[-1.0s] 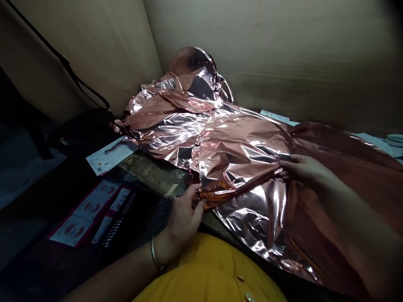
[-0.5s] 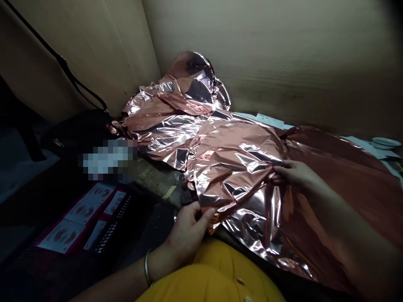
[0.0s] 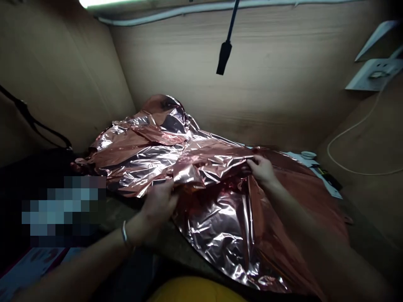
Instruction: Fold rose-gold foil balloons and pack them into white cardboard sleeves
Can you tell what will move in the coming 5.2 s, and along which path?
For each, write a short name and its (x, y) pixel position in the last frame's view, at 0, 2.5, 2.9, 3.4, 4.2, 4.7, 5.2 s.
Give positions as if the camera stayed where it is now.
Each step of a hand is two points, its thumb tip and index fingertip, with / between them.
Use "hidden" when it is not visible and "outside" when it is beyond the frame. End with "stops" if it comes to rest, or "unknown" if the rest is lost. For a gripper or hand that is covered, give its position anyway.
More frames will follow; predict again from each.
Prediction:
rose-gold foil balloon: (214, 166) (222, 189) (222, 190) (226, 188) (231, 217) (235, 181) (233, 185)
left hand: (183, 192)/(186, 190) (180, 206)/(175, 186) (181, 210)/(186, 206) (186, 217)/(203, 209) (214, 209)/(223, 208) (213, 182)/(211, 192) (210, 187)/(209, 182)

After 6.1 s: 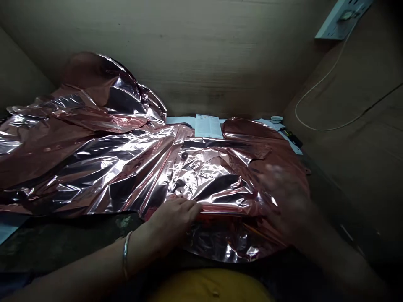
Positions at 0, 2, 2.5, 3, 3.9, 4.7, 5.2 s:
rose-gold foil balloon: (220, 183) (209, 199) (204, 200) (207, 200) (207, 194) (210, 184) (215, 182)
right hand: (262, 200)/(259, 182) (225, 191)/(230, 196) (227, 190)/(231, 197) (226, 191)/(230, 198) (243, 211)/(221, 206) (242, 185)/(243, 190) (241, 183)/(245, 191)

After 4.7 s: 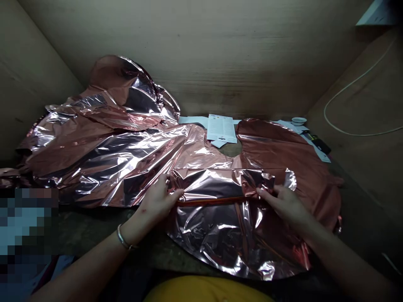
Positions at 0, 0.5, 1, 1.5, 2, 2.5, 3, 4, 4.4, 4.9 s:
rose-gold foil balloon: (222, 186) (228, 184) (230, 182) (230, 181) (221, 182) (228, 196) (219, 213) (215, 212) (212, 197) (210, 196)
left hand: (182, 189)/(177, 183) (220, 191)/(224, 174) (223, 190)/(224, 171) (224, 191)/(221, 172) (190, 192)/(202, 189) (220, 234)/(221, 227) (201, 222)/(214, 216) (199, 222)/(203, 226) (197, 223)/(199, 215) (204, 212)/(209, 188)
right hand: (257, 190)/(257, 196) (256, 188)/(260, 197) (252, 169)/(256, 175) (235, 181)/(237, 166) (243, 177)/(243, 164) (227, 223)/(214, 208) (238, 239)/(224, 228) (233, 230)/(223, 228) (229, 209)/(229, 220) (228, 205)/(231, 217)

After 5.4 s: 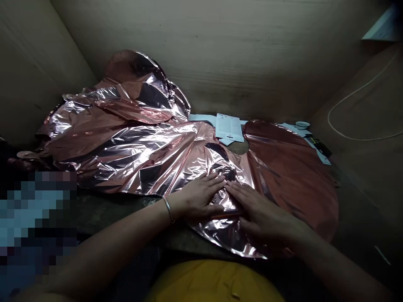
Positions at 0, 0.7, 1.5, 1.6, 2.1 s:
rose-gold foil balloon: (222, 186) (230, 206) (221, 184) (218, 186) (223, 198)
right hand: (242, 215)/(225, 188) (242, 225)/(231, 206) (232, 189)/(235, 178) (231, 193)/(220, 179) (231, 196)/(230, 171)

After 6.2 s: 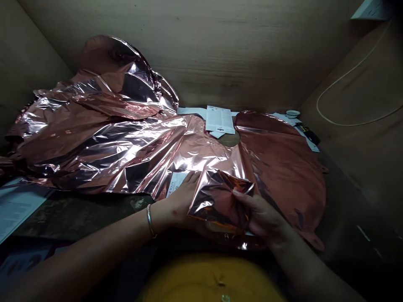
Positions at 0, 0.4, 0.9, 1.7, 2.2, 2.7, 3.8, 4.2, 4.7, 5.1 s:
rose-gold foil balloon: (222, 200) (262, 198) (242, 199) hidden hidden hidden hidden hidden hidden hidden
white cardboard sleeve: (179, 185) (203, 192) (205, 197) (221, 198) (219, 190) stops
left hand: (212, 235)/(222, 183) (203, 222)/(215, 170) (205, 231)/(222, 178) (203, 218)/(230, 194) (209, 209)/(217, 200) (201, 213)/(208, 207) stops
right hand: (232, 193)/(228, 188) (269, 191)/(261, 183) (244, 190)/(245, 191) (245, 198)/(248, 198) (235, 209)/(225, 197) (220, 205)/(216, 204) (219, 214)/(211, 215) (210, 204)/(210, 210) (231, 213)/(233, 219) (311, 255)/(301, 238)

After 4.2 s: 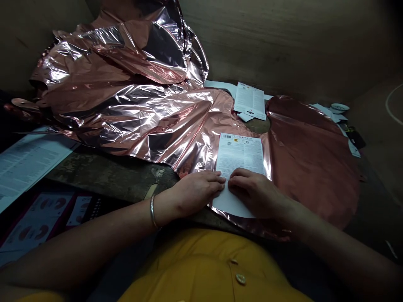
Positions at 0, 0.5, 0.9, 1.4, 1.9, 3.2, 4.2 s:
white cardboard sleeve: (241, 172) (241, 173) (242, 173) (240, 168) (239, 162) (288, 172) (306, 195)
left hand: (224, 192)/(228, 190) (225, 191)/(227, 189) (222, 194)/(227, 191) (235, 212)/(236, 198) (231, 189)/(225, 192) (291, 204)/(275, 185) (315, 209)/(303, 190)
right hand: (232, 186)/(231, 192) (259, 198)/(258, 205) (349, 257)/(337, 238) (252, 209)/(249, 193) (255, 192)/(254, 199) (309, 209)/(294, 191) (319, 235)/(337, 213)

